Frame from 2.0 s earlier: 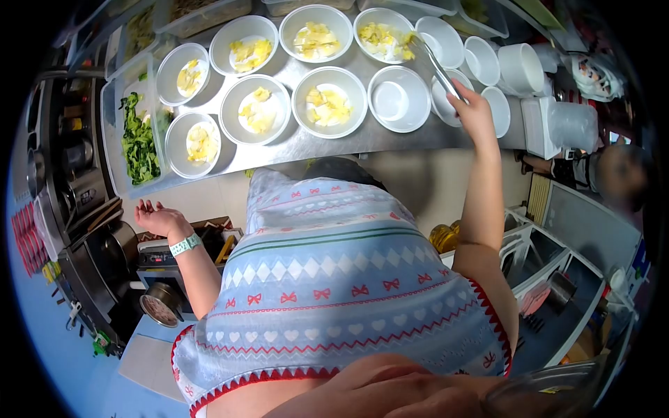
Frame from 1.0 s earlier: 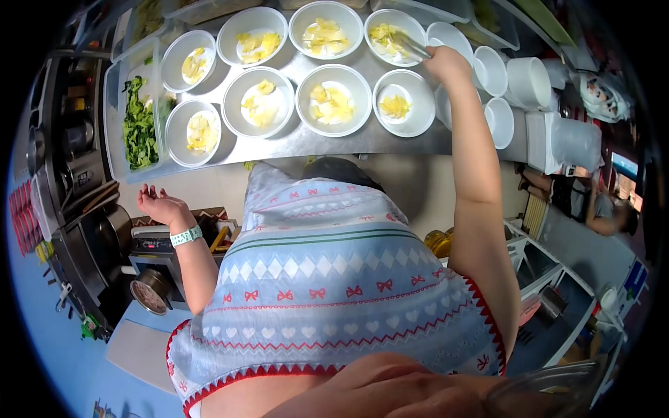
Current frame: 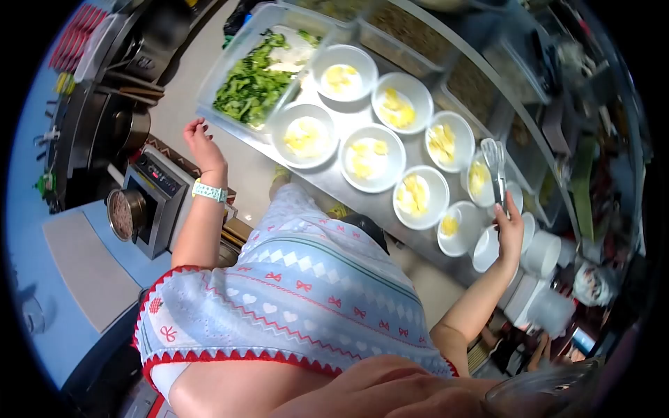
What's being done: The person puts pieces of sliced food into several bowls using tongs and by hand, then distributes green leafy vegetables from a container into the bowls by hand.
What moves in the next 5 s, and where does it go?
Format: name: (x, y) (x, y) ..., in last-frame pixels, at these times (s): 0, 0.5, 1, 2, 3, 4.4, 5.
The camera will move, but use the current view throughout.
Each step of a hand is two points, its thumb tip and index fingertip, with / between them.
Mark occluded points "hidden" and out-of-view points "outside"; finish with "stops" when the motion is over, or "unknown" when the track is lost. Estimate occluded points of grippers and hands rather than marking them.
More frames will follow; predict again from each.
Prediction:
metal slotted tongs: (498, 176) (422, 67) outside (473, 246) (465, 227) (450, 248) (469, 289)
left hand: (199, 125)/(199, 120) (168, 107)/(168, 102) (164, 100)/(166, 96) (275, 74)/(280, 68) (405, 193)/(415, 195) (307, 146)/(307, 148) (429, 230)/(425, 232)
right hand: (494, 207)/(504, 193) (346, 13)/(356, 14) (343, 8)/(353, 7) (460, 263)/(471, 262) (468, 243)/(474, 235) (432, 239)/(438, 239) (466, 289)/(462, 279)

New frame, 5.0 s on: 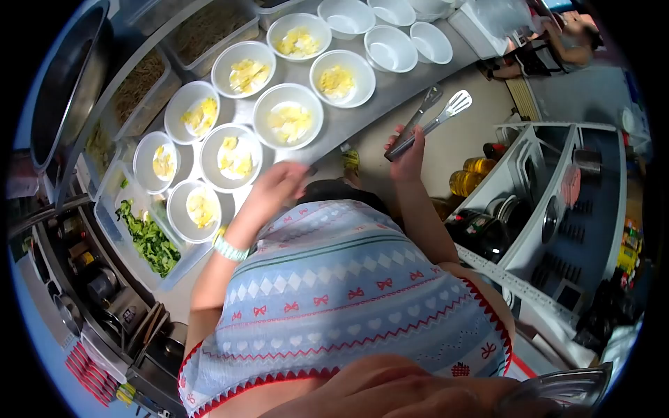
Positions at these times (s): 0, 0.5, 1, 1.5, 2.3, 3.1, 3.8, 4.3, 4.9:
metal slotted tongs: (424, 123) (489, 88) (460, 70) (231, 182) outside (180, 198) hidden hidden (107, 171)
left hand: (298, 174)/(304, 173) (402, 70)/(398, 73) (423, 112)/(424, 113) (272, 207)/(234, 186) outside (188, 248)/(180, 206) (183, 298)/(184, 299) (173, 290)/(172, 285) (171, 291)/(173, 285)
right hand: (420, 128)/(409, 125) (477, 91)/(475, 88) (467, 82)/(452, 77) (281, 210)/(254, 168) (306, 172)/(302, 155) (209, 229)/(199, 199) (104, 147)/(105, 136) (108, 149)/(110, 143) (109, 177)/(110, 162)

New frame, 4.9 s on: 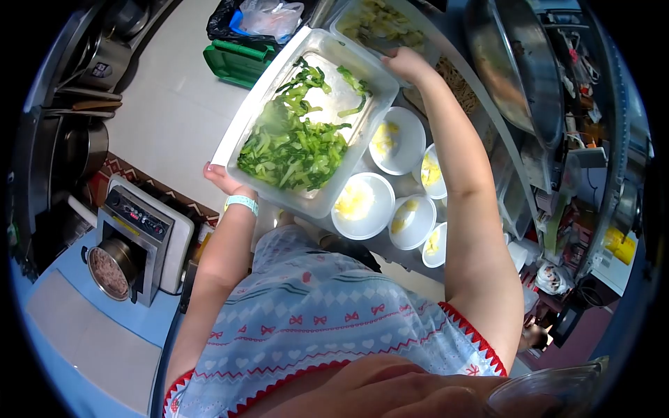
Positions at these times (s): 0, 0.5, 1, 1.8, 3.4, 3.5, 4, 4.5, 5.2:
metal slotted tongs: (380, 51) (388, 44) (375, 42) (398, 50) (498, 243) (496, 243) (498, 241) (496, 241) (488, 275)
white plastic bowl: (478, 266) (478, 266) (478, 266) (478, 266) (478, 266) (478, 266) (481, 265) (476, 271) (446, 299)
clump of yellow cabbage slices: hidden hidden hidden hidden (493, 236) (493, 235) (494, 240) (492, 234) (469, 200)
left hand: (210, 168)/(212, 161) (210, 166)/(211, 161) (211, 164)/(212, 159) (209, 162)/(211, 159) (365, 261)/(362, 255) (436, 266)/(436, 260) (482, 257)/(481, 253) (480, 262)/(476, 259) (432, 315)/(434, 291)
right hand: (378, 58)/(388, 55) (395, 58)/(398, 53) (374, 56)/(382, 47) (410, 69)/(415, 62) (493, 256)/(497, 250) (493, 257)/(497, 251) (501, 251)/(500, 246) (499, 251)/(498, 246) (488, 290)/(482, 275)

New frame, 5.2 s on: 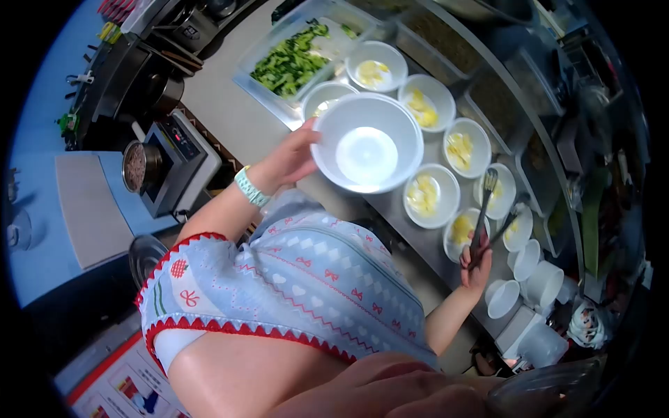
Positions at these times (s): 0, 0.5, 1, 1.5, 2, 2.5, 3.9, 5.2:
metal slotted tongs: (489, 224) outside outside outside outside outside (451, 410) (514, 394)
white plastic bowl: (367, 143) (207, 43) (226, 23) (285, 3) (314, 7) (316, 12) (460, 335) (492, 311)
white plastic bowl: (503, 299) (503, 299) (503, 299) (503, 299) (503, 299) (503, 299) (503, 299) (506, 366)
clump of yellow cabbage slices: hidden hidden hidden hidden (349, 22) (326, 33) (450, 323) (488, 306)
left hand: (326, 134)/(346, 123) (167, 43)/(182, 35) (191, 12)/(203, 9) outside outside outside (460, 359)/(470, 345) (499, 369)/(498, 368)
right hand: (489, 248)/(482, 226) (343, 1)/outside outside outside outside outside (440, 411)/(446, 403) (506, 400)/(508, 393)

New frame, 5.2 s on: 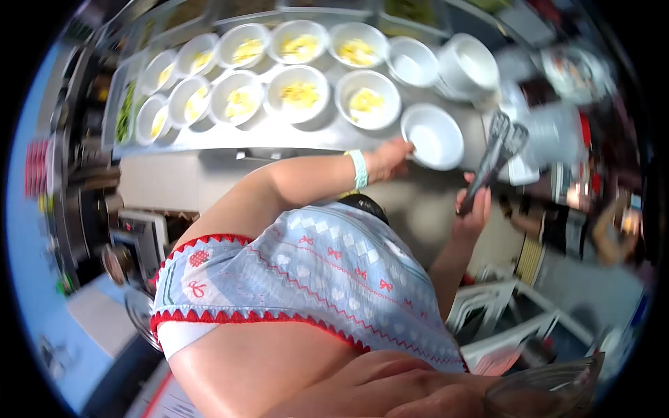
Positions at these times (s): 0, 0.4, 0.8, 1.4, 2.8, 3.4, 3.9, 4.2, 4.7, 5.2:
metal slotted tongs: (489, 163) (212, 124) (77, 95) hidden (86, 59) (83, 61) (68, 74) (62, 83) (71, 84) (75, 101)
white plastic bowl: (432, 137) (245, 148) (99, 129) (84, 133) (92, 109) (99, 96) (113, 74) (119, 69) (135, 72) (153, 93)
clump of pale yellow cabbage slices: hidden hidden hidden hidden hidden hidden (84, 61) (82, 85) (93, 82) (101, 99)
left hand: (410, 147)/(410, 149) (127, 195)/(144, 171) (51, 171)/(57, 157) (45, 149)/(48, 141) (50, 115)/(56, 108) (51, 110)/(56, 104) (58, 98)/(63, 92) (61, 94)/(65, 86) (69, 90)/(74, 81) (72, 100)/(79, 88)
right hand: (484, 189)/(477, 171) (212, 151)/(225, 126) (78, 102)/(82, 90) (83, 65)/(86, 61) (83, 61)/(89, 51) (81, 63)/(85, 55) (65, 79)/(69, 72) (59, 89)/(62, 81) (67, 90)/(71, 83) (72, 108)/(75, 101)

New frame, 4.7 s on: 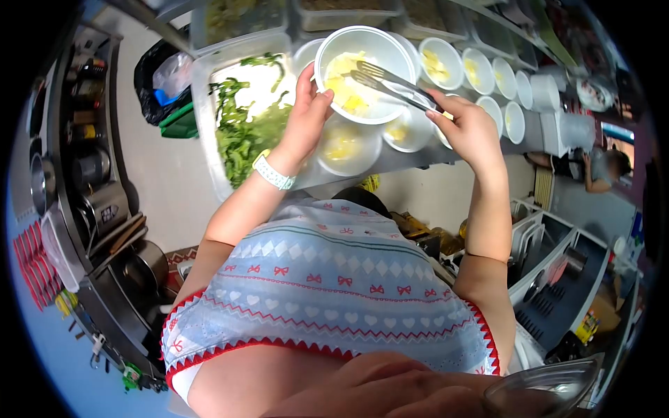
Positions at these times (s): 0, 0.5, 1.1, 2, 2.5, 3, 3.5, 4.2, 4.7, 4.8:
metal slotted tongs: (399, 88) (507, 176) (558, 153) (557, 138) (526, 119) (490, 82) (552, 83) (549, 136) (572, 162) (567, 177)
white plastic bowl: (365, 75) (430, 126) (462, 120) (488, 136) (469, 113) stops
white plastic bowl: (429, 50) (429, 50) (429, 50) (429, 50) (429, 50) (429, 50) (429, 50) (497, 70) (527, 127) (499, 194)
clump of pale yellow cabbage slices: (349, 84) (456, 151) (509, 133) (523, 155) (489, 123) stops
small yellow cabbage pieces: hidden hidden hidden hidden hidden (459, 75) (539, 67) (499, 74) (537, 132) (508, 199)
left hand: (330, 94)/(319, 64) (479, 165)/(474, 134) (537, 146)/(529, 123) (540, 168)/(533, 151) (519, 181)/(511, 171) (492, 192)/(488, 178) (541, 132)/(535, 124) (487, 76)/(480, 84) (499, 165)/(496, 154) (469, 236)/(465, 214)
right hand: (431, 116)/(429, 97) (520, 195)/(522, 183) (562, 175)/(562, 165) (561, 156)/(560, 145) (535, 131)/(532, 117) (509, 89)/(502, 78) (564, 101)/(562, 90) (554, 161)/(551, 143) (574, 194)/(561, 168) (570, 209)/(554, 179)

